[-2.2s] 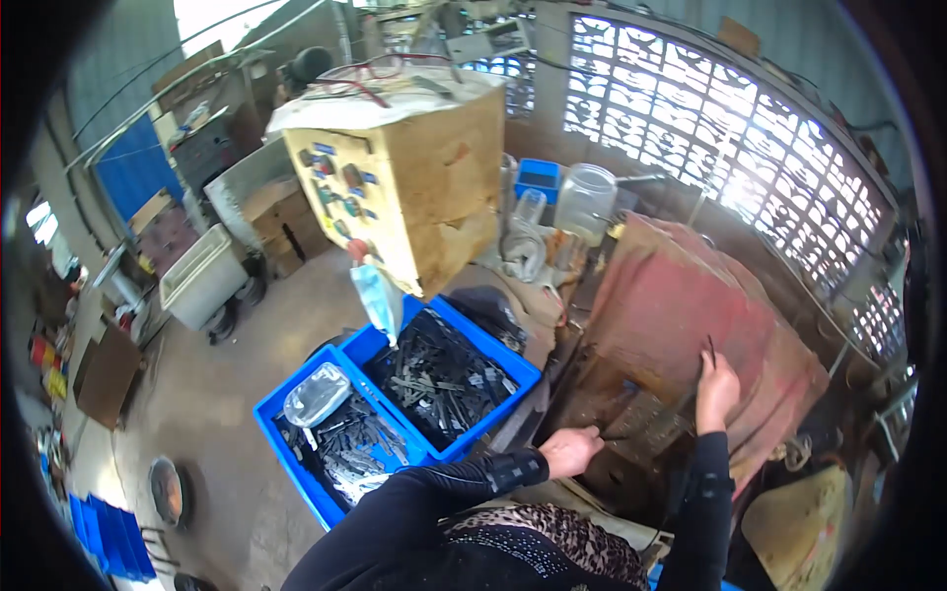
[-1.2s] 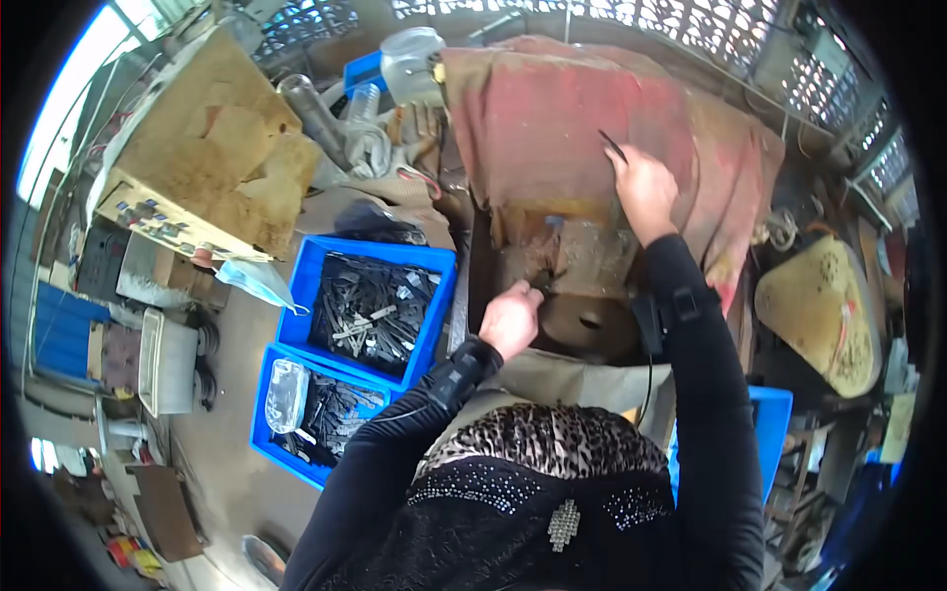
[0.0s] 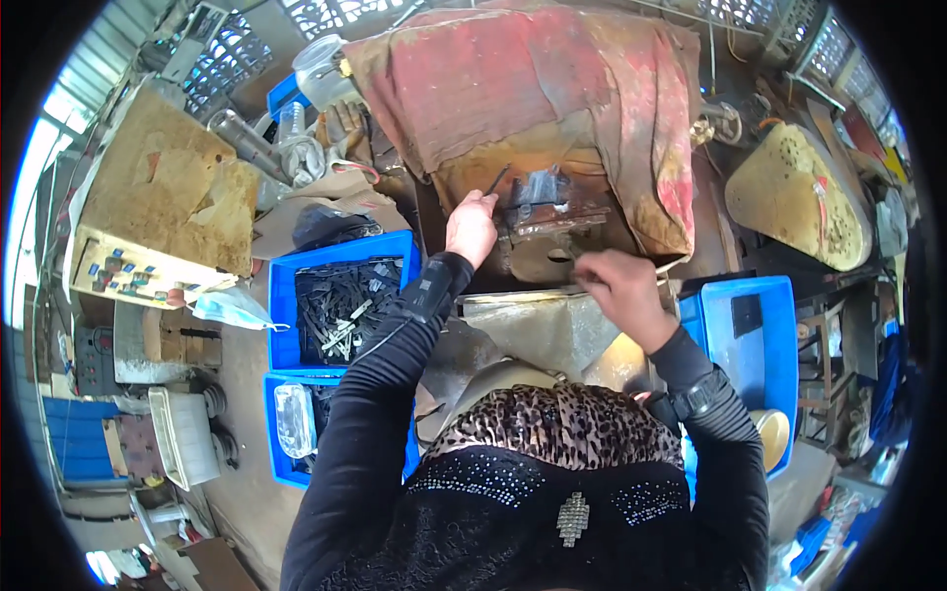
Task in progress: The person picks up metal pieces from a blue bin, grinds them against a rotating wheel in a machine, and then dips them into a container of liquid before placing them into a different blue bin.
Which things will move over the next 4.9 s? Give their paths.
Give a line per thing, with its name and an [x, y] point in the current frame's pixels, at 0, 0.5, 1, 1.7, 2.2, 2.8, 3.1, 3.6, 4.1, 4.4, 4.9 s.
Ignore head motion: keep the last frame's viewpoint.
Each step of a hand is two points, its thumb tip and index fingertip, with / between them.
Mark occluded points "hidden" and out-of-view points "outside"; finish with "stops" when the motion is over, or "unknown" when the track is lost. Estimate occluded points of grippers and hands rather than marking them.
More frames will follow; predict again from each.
rusty hinged clamp fixture with lever handle: [556, 226] [573, 240] [550, 199] [545, 189] [550, 199] [574, 244] [571, 242] [571, 242] [569, 248] stops
small bunch of dark metal strips: hidden [580, 337] [533, 105] [524, 82] [554, 195] [578, 360] [597, 310] [621, 231] [603, 328] [592, 349] [586, 360]
thin dark metal strip: [496, 182] [495, 200] [471, 228] [481, 222] [476, 203] hidden hidden hidden [534, 221] [539, 230] [545, 231]
left hand: [482, 216]/[494, 202] [476, 235]/[490, 216] [466, 254]/[478, 229] [469, 256]/[481, 233] [464, 249]/[475, 224] [500, 252]/[499, 253] [507, 251]/[500, 256] [558, 268]/[570, 245] [507, 229]/[523, 222] [506, 240]/[530, 230] [504, 242]/[529, 229]
right hand: [581, 278]/[585, 266] [582, 322]/[587, 314] [535, 116]/[549, 118] [522, 89]/[535, 94] [544, 131]/[550, 131] [586, 354]/[585, 346] [595, 330]/[592, 318] [607, 233]/[600, 229] [588, 345]/[585, 329] [582, 364]/[577, 344] [588, 370]/[581, 348]

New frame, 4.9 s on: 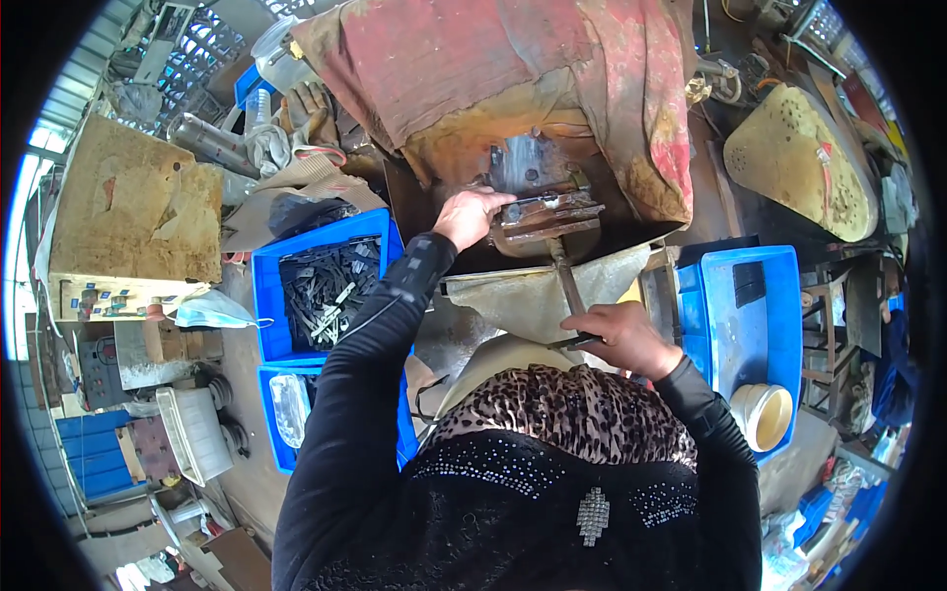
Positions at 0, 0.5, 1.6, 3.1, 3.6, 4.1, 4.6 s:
rusty hinged clamp fixture with lever handle: [550, 222] [521, 183] [531, 158] stops
small bunch of dark metal strips: [576, 341] hidden [586, 47] [620, 169] [619, 174] [608, 174] [600, 183]
left hand: [486, 214]/[512, 199] [446, 232]/[452, 210] [297, 365]/[294, 357] [325, 326]/[320, 312] [346, 311]/[343, 308] [326, 320]/[330, 314] [328, 300]/[324, 284]
right hand: [578, 352]/[570, 328] [559, 190]/[557, 169] [583, 72]/[580, 60] [618, 186]/[625, 186] [618, 189]/[624, 188] [609, 196]/[611, 195] [594, 203]/[587, 200]

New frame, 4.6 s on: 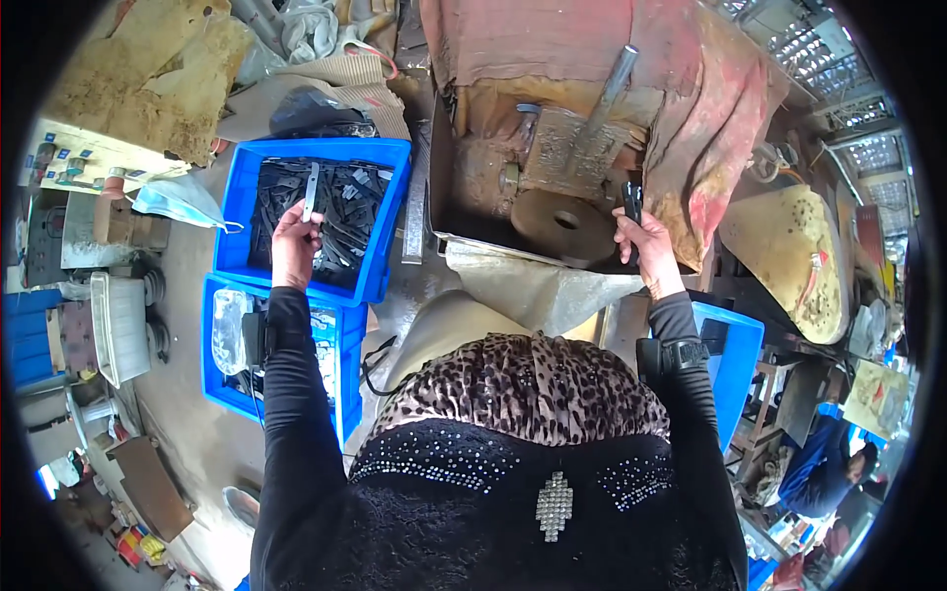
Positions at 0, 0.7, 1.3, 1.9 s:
flat gray metal strip: [311, 194] [289, 221] [329, 216] [487, 157]
left hand: [309, 220]/[310, 201] [294, 229]/[282, 205] [331, 221]/[339, 204] [468, 187]/[482, 181]

